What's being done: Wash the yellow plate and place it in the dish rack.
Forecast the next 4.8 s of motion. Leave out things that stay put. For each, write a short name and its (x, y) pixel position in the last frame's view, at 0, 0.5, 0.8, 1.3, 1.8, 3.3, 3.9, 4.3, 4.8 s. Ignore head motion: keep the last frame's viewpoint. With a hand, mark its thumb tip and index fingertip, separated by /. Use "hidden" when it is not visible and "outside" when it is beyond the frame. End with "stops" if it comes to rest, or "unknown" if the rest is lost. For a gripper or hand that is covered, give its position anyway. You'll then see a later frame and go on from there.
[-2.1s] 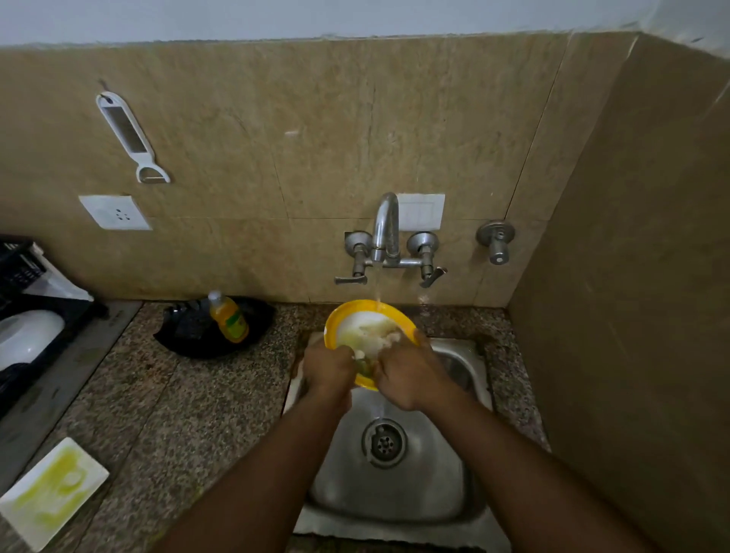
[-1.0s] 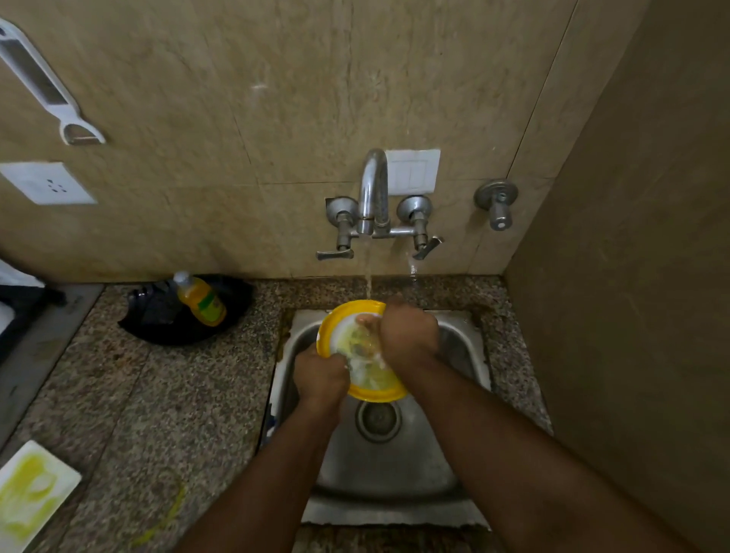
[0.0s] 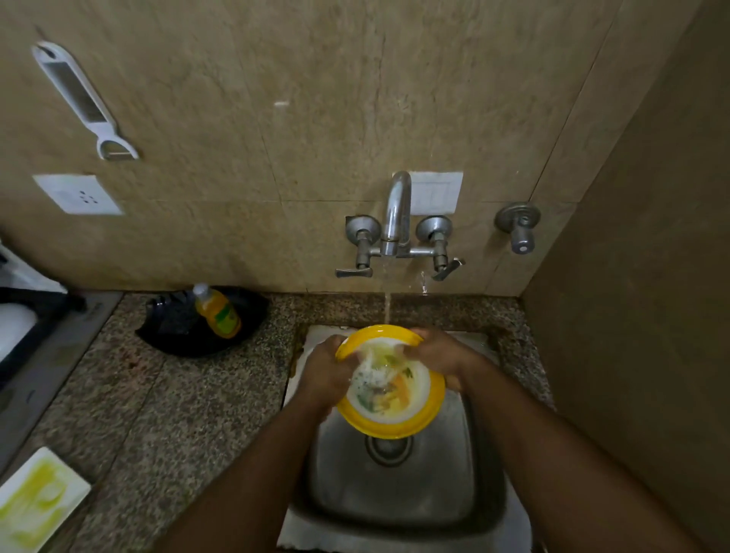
round yellow-rimmed plate: (389, 381) (406, 370) (401, 377) (393, 377) (409, 364) (370, 381) (377, 365) (363, 377) (378, 382)
left hand: (364, 351)/(357, 353) (440, 381)/(427, 351) (429, 406)/(410, 374) (413, 410)/(409, 388) (409, 372)/(405, 372) (389, 404)/(384, 377) (411, 419)/(408, 391) (379, 470)/(385, 395) (398, 423)/(385, 415)
right hand: (391, 349)/(392, 347) (433, 357)/(436, 359) (432, 364)/(433, 366) (424, 378)/(422, 374) (432, 359)/(431, 338) (405, 373)/(404, 368) (402, 358)/(403, 354) (390, 372)/(387, 366) (404, 384)/(404, 372)

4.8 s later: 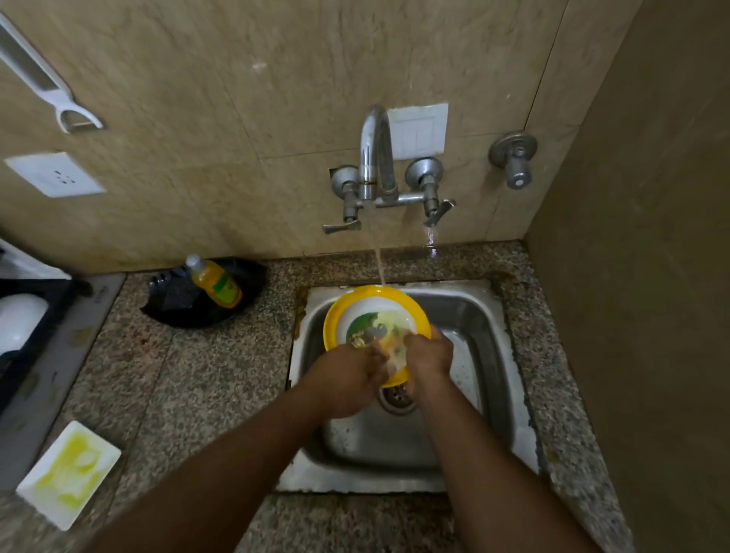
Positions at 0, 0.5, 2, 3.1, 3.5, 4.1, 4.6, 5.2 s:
round yellow-rimmed plate: (376, 335) (372, 335) (389, 325) (368, 297) (401, 312) (428, 297) (414, 302) (374, 323)
left hand: (397, 371)/(386, 365) (344, 318)/(333, 325) (379, 347)/(365, 331) (349, 311)/(343, 307) (368, 288)/(359, 305) (386, 285)/(395, 284) (380, 268)/(383, 286) (339, 280)/(351, 291)
right hand: (403, 335)/(403, 323) (391, 314)/(407, 330) (408, 313)/(425, 321) (380, 323)/(399, 310) (425, 312)/(428, 290) (456, 291)/(459, 275) (436, 306)/(437, 294) (371, 272)/(382, 294)

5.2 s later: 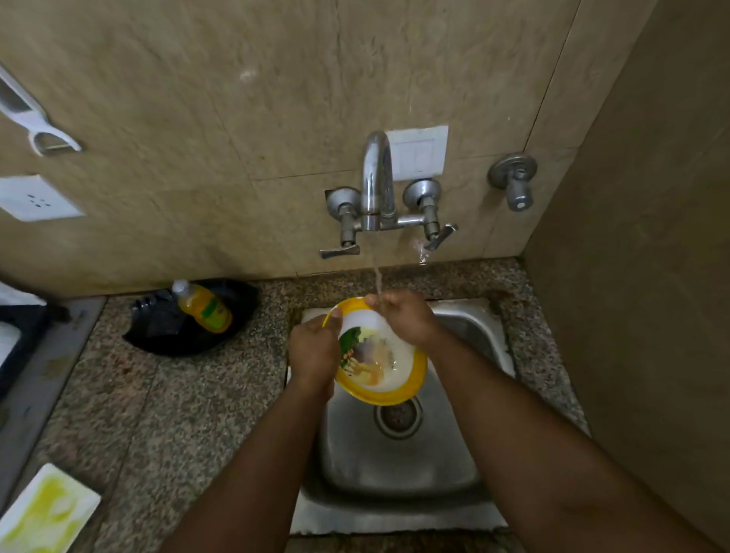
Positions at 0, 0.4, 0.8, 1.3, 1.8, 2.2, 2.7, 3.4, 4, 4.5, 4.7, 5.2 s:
round yellow-rimmed plate: (374, 351) (367, 326) (387, 303) (391, 311) (372, 330) (405, 316) (383, 333) (366, 357) (377, 342) (372, 343) (380, 329) (385, 327)
left hand: (337, 307)/(350, 319) (331, 298)/(342, 306) (372, 320)/(364, 311) (368, 316)/(367, 307) (347, 277)/(348, 300) (375, 323)/(379, 323) (366, 300)/(381, 310) (357, 279)/(382, 291) (366, 273)/(388, 287) (365, 275)/(387, 287) (367, 278)/(388, 285) (372, 277)/(392, 287)
right hand: (370, 296)/(381, 319) (401, 312)/(390, 310) (419, 310)/(421, 278) (423, 323)/(423, 298) (386, 326)/(378, 328) (435, 303)/(427, 283) (386, 361)/(382, 318) (362, 305)/(360, 288) (377, 275)/(375, 288) (371, 280)/(367, 296) (380, 266)/(377, 287) (386, 267)/(382, 286)

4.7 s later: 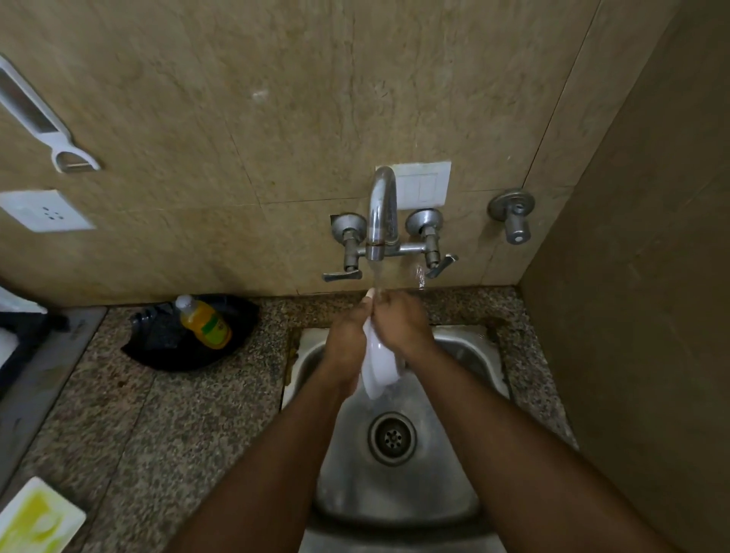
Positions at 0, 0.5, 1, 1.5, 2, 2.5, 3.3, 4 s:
round yellow-rimmed plate: (379, 353) (384, 352) (380, 349) (381, 357) (387, 357) (382, 352) (386, 335) (387, 349)
left hand: (368, 303)/(389, 311) (373, 302)/(392, 313) (373, 298)/(392, 309) (378, 297)/(395, 311) (376, 336)/(383, 331) (379, 310)/(380, 326) (346, 323)/(356, 322) (353, 323)/(364, 315)
right hand: (381, 292)/(378, 311) (387, 293)/(382, 311) (380, 294)/(379, 306) (385, 299)/(379, 315) (387, 305)/(379, 311) (398, 297)/(393, 323) (413, 342)/(411, 324) (427, 293)/(477, 239)

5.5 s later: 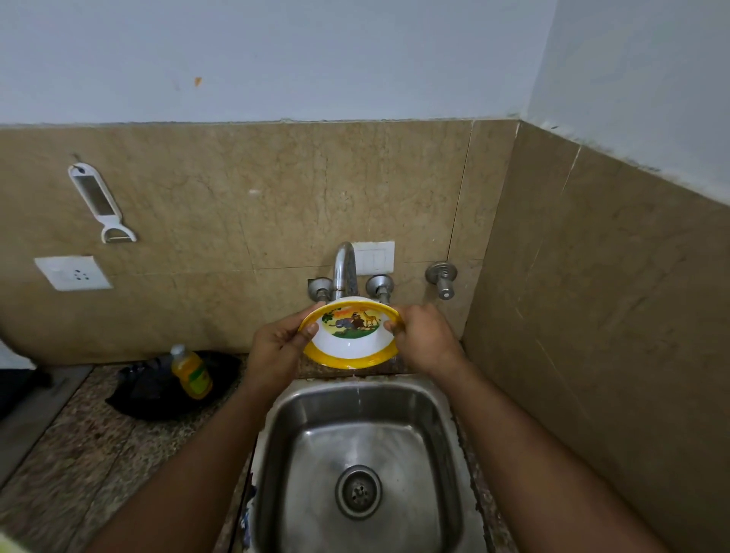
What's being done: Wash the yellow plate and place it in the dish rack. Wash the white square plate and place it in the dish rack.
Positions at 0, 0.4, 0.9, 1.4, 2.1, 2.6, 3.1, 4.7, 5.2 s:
round yellow-rimmed plate: (351, 333) (353, 326) (352, 330) (348, 339) (210, 380) outside outside outside outside
white square plate: (6, 546) (6, 546) (6, 546) (6, 546) (6, 546) (6, 546) (6, 546) outside (185, 472)
left hand: (314, 327)/(319, 307) (314, 319)/(320, 300) (311, 323)/(318, 303) (307, 332)/(315, 312) (158, 385)/(167, 364) outside outside outside (140, 443)/(151, 467)
right hand: (389, 321)/(389, 320) (391, 315)/(393, 310) (390, 317)/(389, 312) (387, 327)/(388, 323) (263, 375)/(253, 385) (22, 400)/(19, 399) outside unknown

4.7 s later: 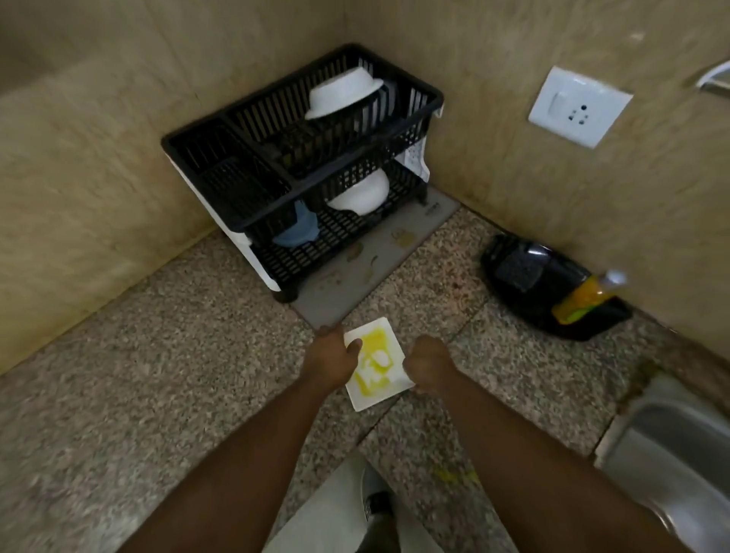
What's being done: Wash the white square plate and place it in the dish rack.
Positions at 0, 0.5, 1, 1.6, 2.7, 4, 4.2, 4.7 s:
white square plate: (375, 364) (571, 424) outside outside outside outside outside outside
left hand: (358, 336)/(340, 331) (565, 377)/(546, 397) outside outside outside outside outside outside

